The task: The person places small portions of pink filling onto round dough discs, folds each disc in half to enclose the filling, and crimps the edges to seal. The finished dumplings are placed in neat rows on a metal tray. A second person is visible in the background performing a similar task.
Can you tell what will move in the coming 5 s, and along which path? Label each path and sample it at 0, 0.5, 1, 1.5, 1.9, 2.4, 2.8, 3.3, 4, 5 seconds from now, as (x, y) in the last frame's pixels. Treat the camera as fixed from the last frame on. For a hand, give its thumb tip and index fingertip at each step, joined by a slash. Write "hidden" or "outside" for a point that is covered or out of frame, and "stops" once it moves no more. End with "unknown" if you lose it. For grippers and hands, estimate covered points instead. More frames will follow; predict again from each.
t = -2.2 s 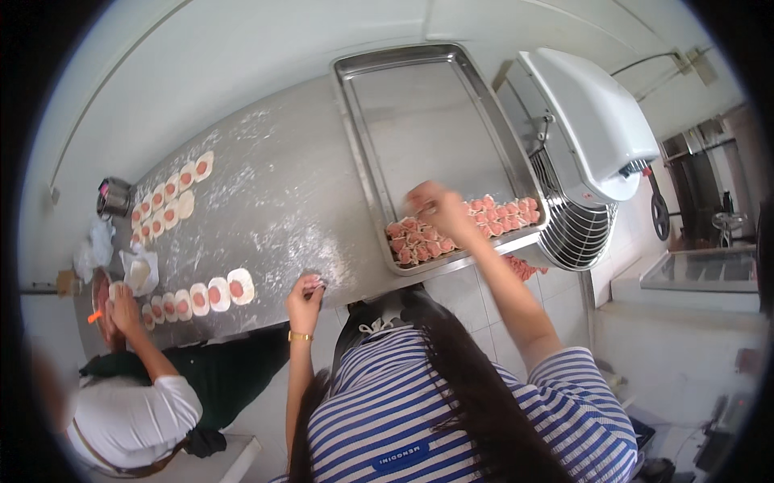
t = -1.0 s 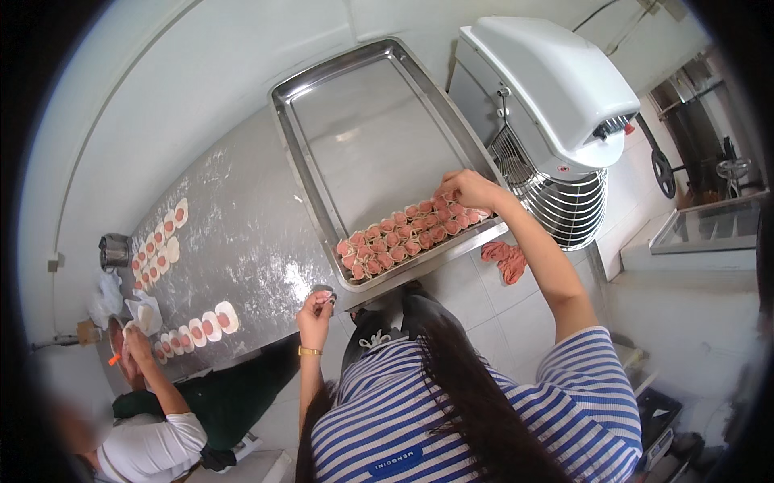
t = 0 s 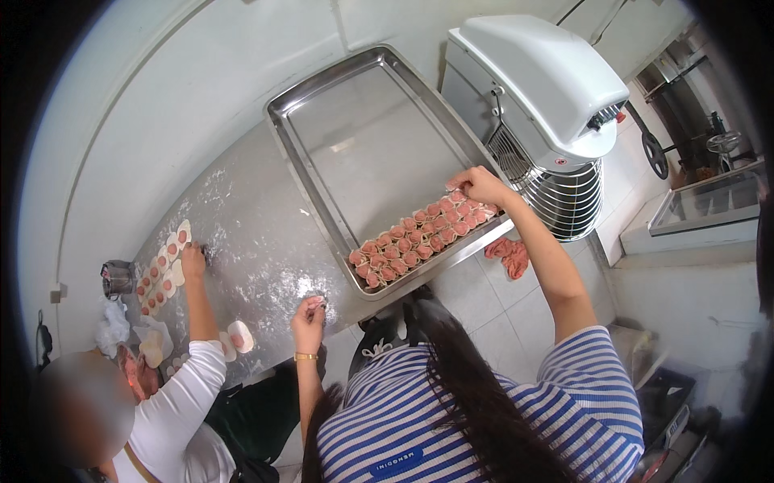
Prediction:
dough wrapper with pink filling: (183, 235) (183, 235) (183, 235) (197, 235) (285, 280) (302, 289) (295, 287) (309, 289) (321, 292) (320, 292)
left hand: (320, 309)/(319, 299) (250, 282)/(249, 281) (192, 247)/(190, 253) (195, 248)/(195, 244) (277, 290)/(281, 278) (303, 294)/(301, 286) (300, 295)/(295, 288) (311, 299)/(306, 295) (331, 296)/(320, 285) (330, 295)/(322, 288)
right hand: (467, 189)/(450, 187) (487, 185)/(468, 171) (479, 232)/(467, 221) (391, 235)/(373, 224) (303, 266)/(301, 264) (315, 287)/(313, 282) (310, 285)/(304, 271) (326, 290)/(317, 279) (334, 283)/(328, 280) (336, 284)/(324, 280)

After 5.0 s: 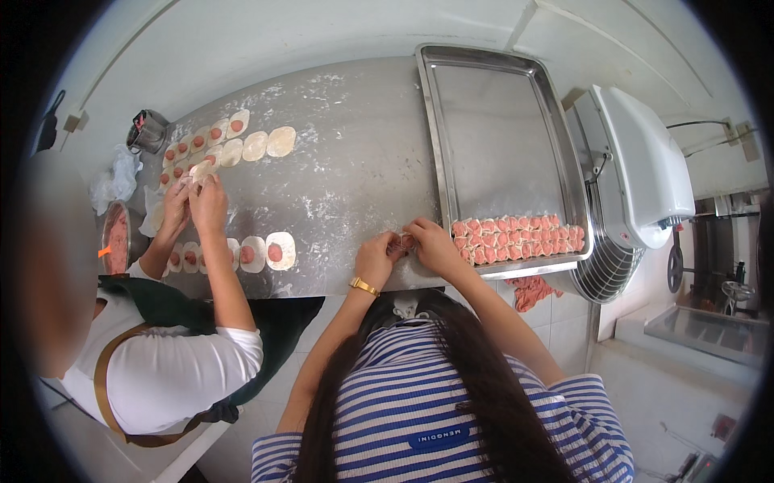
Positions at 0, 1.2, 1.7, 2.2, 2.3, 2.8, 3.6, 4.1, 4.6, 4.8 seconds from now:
dough wrapper with pink filling: (400, 243) (557, 221) hidden hidden hidden hidden hidden hidden hidden hidden
dough wrapper with pink filling: (237, 124) (237, 124) (237, 124) (237, 124) (237, 124) (240, 123) (379, 234) (386, 233) (383, 228) (385, 222)
left hand: (400, 250)/(396, 239) (391, 265)/(392, 256) (362, 240)/(361, 234) (240, 149)/(238, 151) (237, 141)/(233, 145) (241, 128)/(240, 126) (362, 232)/(366, 230) (376, 240)/(377, 226) (374, 235)/(371, 229) (371, 233)/(369, 224)
right hand: (415, 242)/(406, 233) (560, 223)/(553, 215) (568, 221)/(566, 197) (532, 246)/(524, 229) (528, 255)/(520, 237) (507, 244)/(499, 226) (396, 231)/(396, 227) (402, 239)/(398, 224) (395, 234)/(395, 220) (398, 231)/(398, 218)

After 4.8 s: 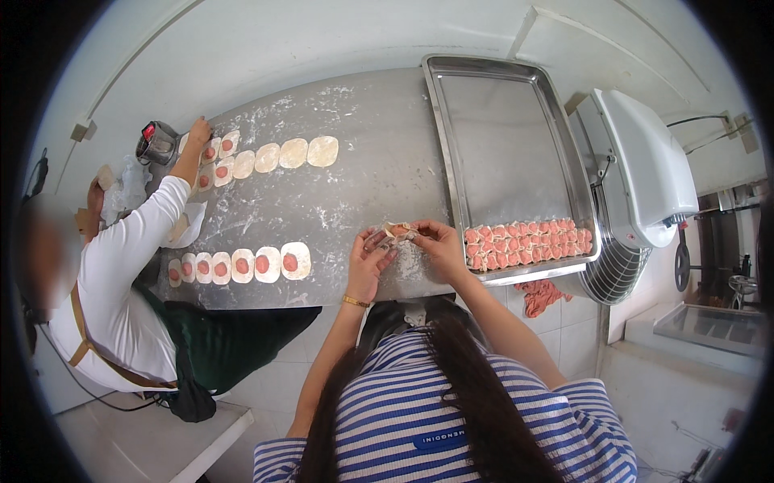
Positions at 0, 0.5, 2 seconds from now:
dough wrapper with pink filling: (398, 231) (402, 247) (406, 258)
left hand: (384, 242)/(382, 234) (395, 255)/(389, 250) (406, 263)/(396, 257)
right hand: (410, 240)/(409, 227) (412, 252)/(408, 236) (417, 257)/(408, 250)

